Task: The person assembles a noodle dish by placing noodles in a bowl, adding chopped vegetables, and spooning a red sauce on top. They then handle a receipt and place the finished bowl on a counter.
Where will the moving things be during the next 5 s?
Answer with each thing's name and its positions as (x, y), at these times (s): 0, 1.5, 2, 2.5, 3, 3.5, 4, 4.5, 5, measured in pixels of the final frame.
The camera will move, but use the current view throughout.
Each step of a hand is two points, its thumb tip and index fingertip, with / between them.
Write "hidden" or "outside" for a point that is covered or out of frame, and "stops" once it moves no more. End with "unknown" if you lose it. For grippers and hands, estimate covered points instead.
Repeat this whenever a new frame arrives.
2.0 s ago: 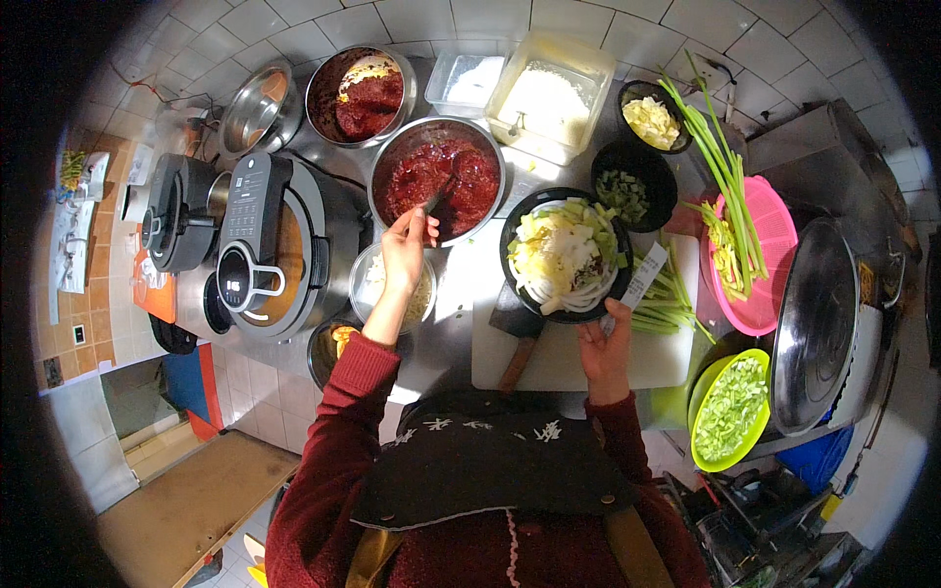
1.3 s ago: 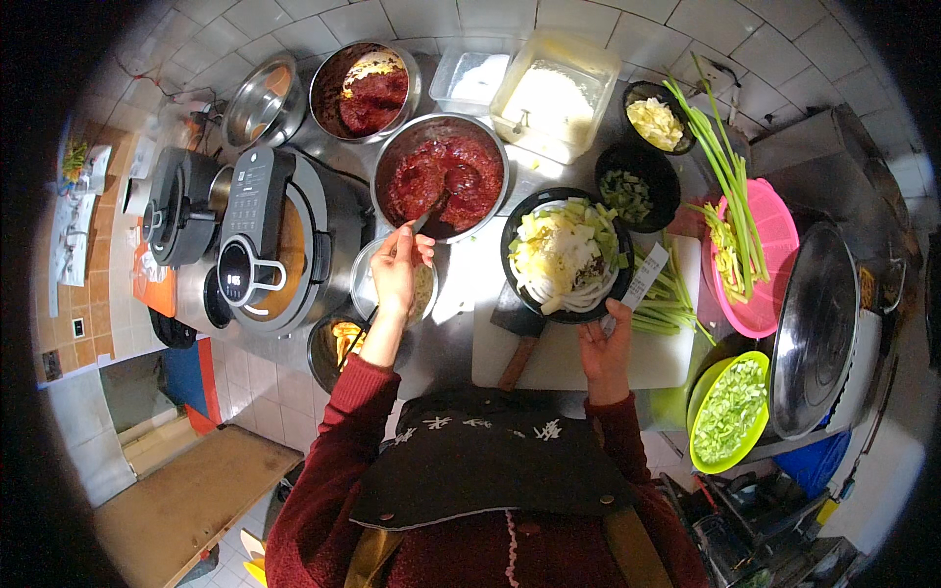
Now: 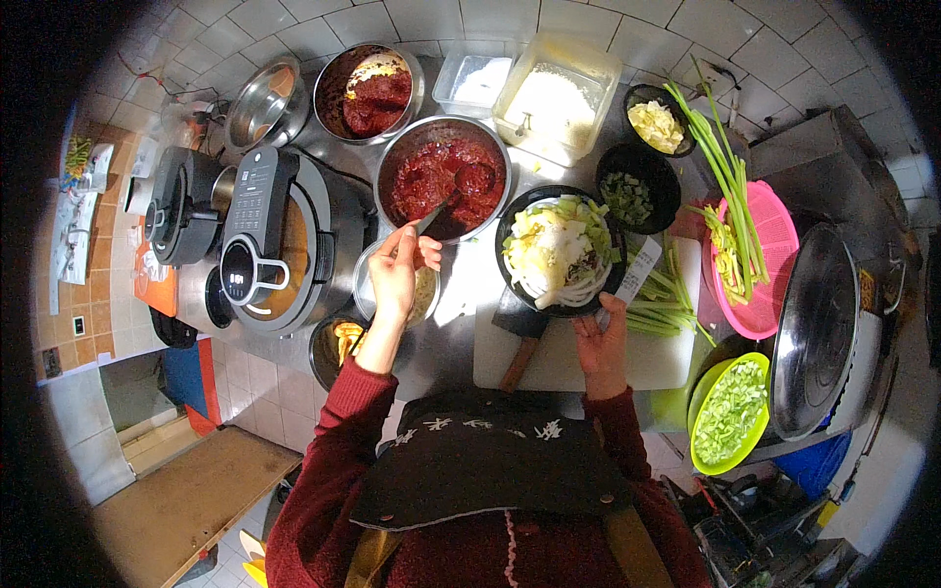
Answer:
black plastic bowl: (560, 250) (513, 204) (517, 204) (520, 207) (535, 221) (475, 277) (265, 356) (211, 328) (196, 285)
metal sauce ladle: (437, 210) (484, 222) (486, 228) (415, 188) (444, 214) hidden hidden hidden hidden
white paper order receipt: (637, 273) (600, 225) (603, 226) (604, 229) (623, 246) (585, 280) (289, 368) (222, 332) (210, 296)
white noodles with chopped vegetables: (559, 253) (508, 203) (511, 203) (516, 206) (532, 220) (486, 261) (298, 331) (241, 312) (228, 281)
left hand: (409, 230)/(421, 223) (414, 338)/(427, 312) (415, 334)/(428, 308) (340, 251)/(358, 240) (431, 229)/(442, 226) (414, 361)/(405, 329) (246, 423)/(250, 417) (169, 282)/(163, 264) (182, 213)/(182, 205)
right hand: (604, 300)/(603, 293) (562, 249)/(565, 265) (564, 249)/(567, 262) (568, 250)/(572, 261) (582, 269)/(585, 284) (541, 324)/(542, 311) (292, 396)/(294, 378) (225, 358)/(231, 351) (204, 328)/(213, 310)

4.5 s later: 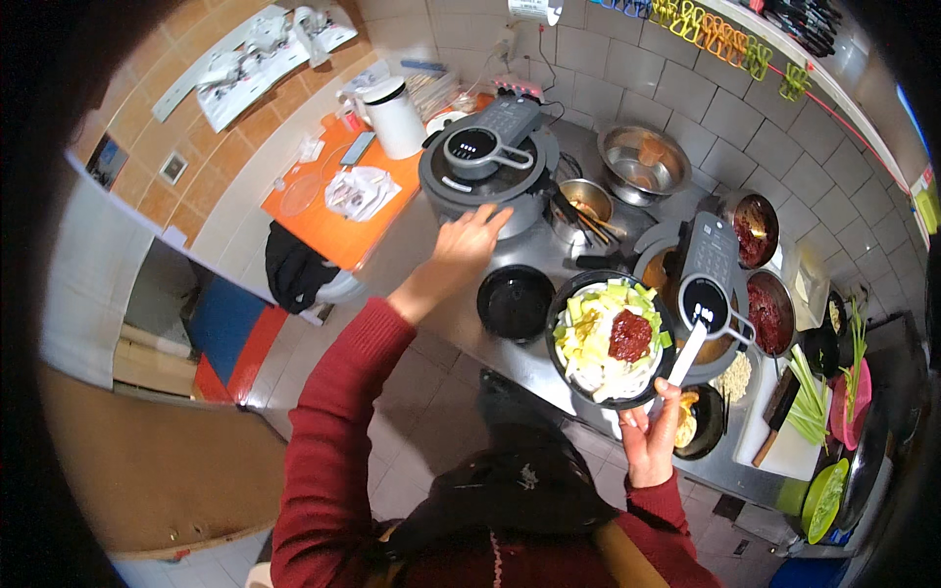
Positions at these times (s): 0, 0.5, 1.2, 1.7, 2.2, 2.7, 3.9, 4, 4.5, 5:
black plastic bowl: (610, 340) (590, 306) (554, 303) (533, 225) (498, 183) (574, 349) stops
white paper order receipt: (687, 354) (657, 308) (578, 321) (563, 213) (435, 161) (548, 377) (627, 420) (629, 420) (633, 407) (645, 359)
glass cooker lid with gray control panel: (485, 151) (486, 155) (498, 117) (530, 84) (534, 81) (527, 85) (529, 57) stops
white noodles with chopped vegetables: (610, 340) (589, 296) (549, 289) (523, 204) (507, 190) (493, 178) stops
left hand: (493, 237)/(508, 211) (518, 177)/(526, 170) (552, 103)/(565, 97) (578, 64)/(581, 61) (571, 62)/(561, 55) (571, 64)/(558, 54) (563, 21)/(579, 20) (564, 23)/(581, 22) (571, 33)/(590, 32) (640, 120)/(647, 114)
right hand: (662, 383)/(652, 378) (624, 337)/(614, 321) (535, 316)/(541, 319) (517, 209)/(524, 218) (474, 183)/(485, 144) (531, 337)/(539, 349) (591, 398)/(607, 391) (590, 396)/(609, 389) (593, 386)/(615, 375) (597, 345)/(612, 333)

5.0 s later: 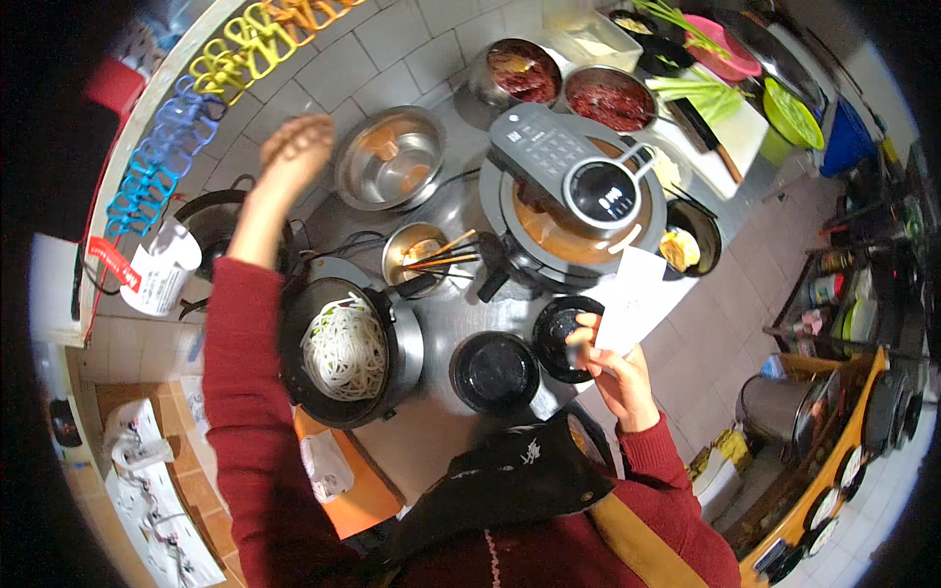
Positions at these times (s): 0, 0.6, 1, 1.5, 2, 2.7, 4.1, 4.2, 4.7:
white paper order receipt: (629, 301) (651, 288) (642, 280) (638, 283) (627, 286) (572, 350) (509, 334) (496, 348) (476, 368)
glass cooker lid with gray control panel: (221, 247) (221, 247) (221, 247) (221, 247) (221, 247) (221, 247) (221, 247) (226, 248) (262, 308)
small orange plastic cup: (415, 178) (409, 180) (405, 187) (395, 171) (368, 188) hidden (389, 164) stops
left hand: (347, 163)/(342, 146) (397, 176)/(395, 179) (403, 179)/(399, 182) (381, 165)/(375, 165) (344, 191)/(348, 191) (305, 362)/(303, 364) (146, 301)/(153, 295) (147, 292)/(166, 277) (194, 386)/(216, 367)
right hand: (595, 352)/(583, 319) (615, 333)/(605, 308) (608, 325)/(597, 302) (605, 330)/(594, 306) (598, 342)/(580, 318) (551, 410)/(532, 381) (503, 401)/(475, 377) (491, 414)/(464, 389) (477, 430)/(448, 409)

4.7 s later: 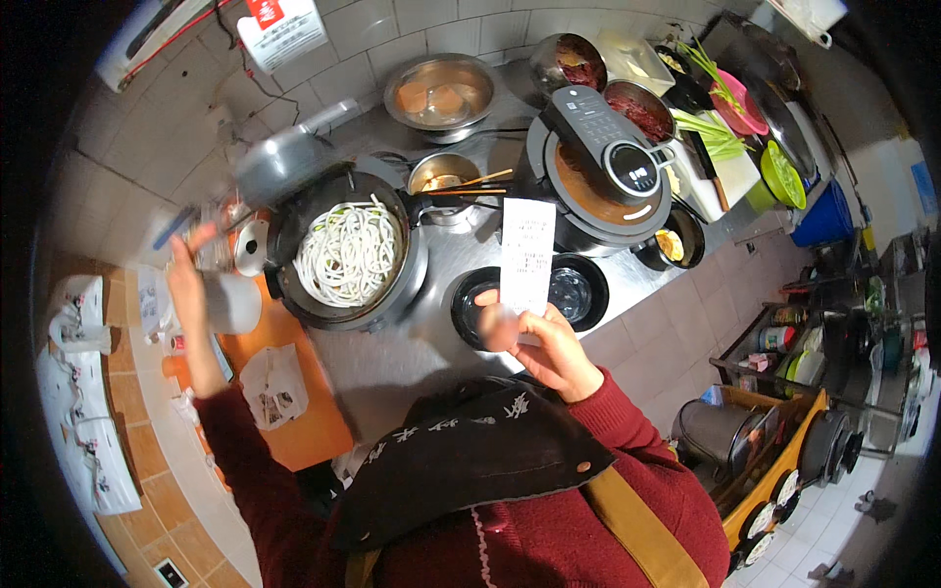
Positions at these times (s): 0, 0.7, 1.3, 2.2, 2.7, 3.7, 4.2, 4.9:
white paper order receipt: (526, 260) (386, 229) (402, 231) (400, 228) (401, 229) (403, 233) (400, 235) (424, 267)
glass cooker lid with gray control panel: (287, 176) (334, 242) stops
left hand: (175, 244)/(203, 235) (383, 332)/(385, 329) (374, 332)/(399, 326) (399, 335)/(409, 331) (398, 332)/(405, 334) (392, 335)/(402, 333) (420, 354)/(426, 339) (438, 343)/(434, 330)
right hand: (514, 322)/(483, 300) (410, 240)/(385, 221) (417, 246)/(390, 223) (412, 238)/(391, 220) (411, 239)/(391, 221) (412, 240)/(390, 223) (400, 256)/(381, 243) (418, 303)/(397, 303)

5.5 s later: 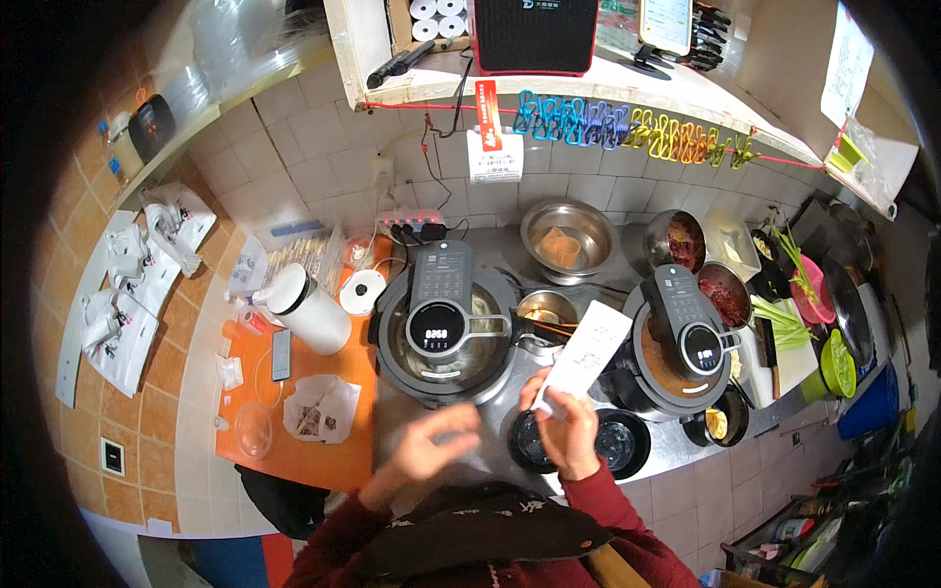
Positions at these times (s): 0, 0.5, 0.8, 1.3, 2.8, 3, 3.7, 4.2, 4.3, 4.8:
white paper order receipt: (584, 354) (612, 382) (610, 384) (616, 365) (705, 192) (703, 194) (873, 477) hidden hidden hidden
curled receipt with red sticker: (496, 156) (495, 155) (493, 118) (542, 110) (678, 184) (676, 184) (699, 160) stops
left hand: (470, 435)/(473, 413) (489, 122)/(496, 131) (476, 82)/(484, 84) (531, 55)/(538, 59) (698, 115)/(671, 102) (694, 107)/(666, 97) (689, 112)/(663, 99) (503, 431)/(497, 426) (479, 447)/(474, 440) (323, 470)/(320, 464)
right hand: (554, 392)/(536, 375) (586, 414)/(567, 400) (589, 415)/(572, 401) (595, 397)/(578, 383) (700, 234)/(686, 202) (699, 235)/(684, 205) (840, 487)/(837, 488) (749, 519)/(726, 558) (720, 526)/(701, 566) (228, 485)/(229, 527)

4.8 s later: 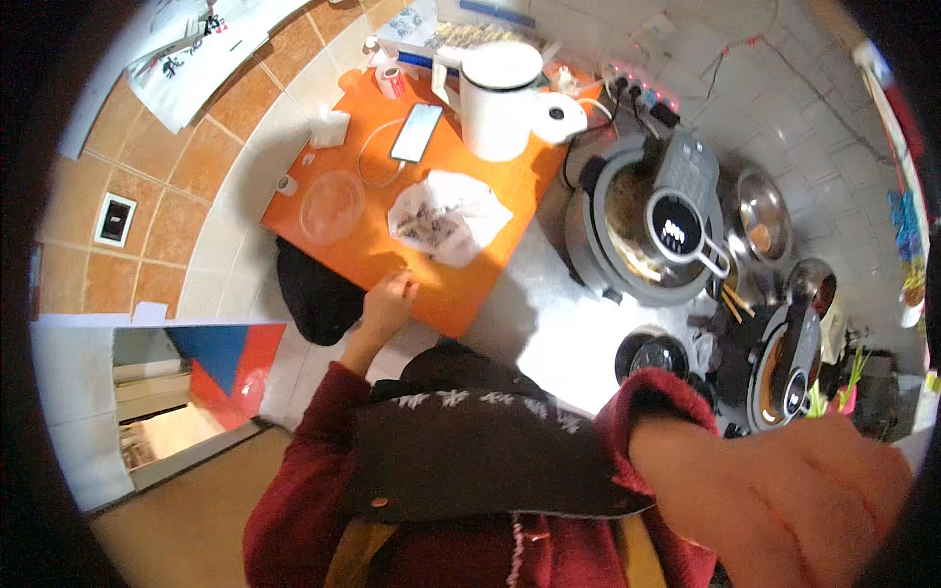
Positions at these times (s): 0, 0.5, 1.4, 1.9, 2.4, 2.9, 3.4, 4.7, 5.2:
white paper order receipt: hidden (531, 195) hidden hidden (380, 66) (391, 68) (389, 69) (467, 210) (546, 260)
red sticker label: hidden hidden hidden hidden hidden (393, 86) (374, 99) (461, 98) (566, 131)
left hand: (414, 290)/(412, 281) (360, 258)/(358, 255) (404, 106)/(396, 103) (411, 89)/(398, 81) (398, 86)/(391, 84) (395, 90)/(394, 85) (370, 101)/(369, 101) (426, 145)/(466, 118) (513, 175)/(561, 161)

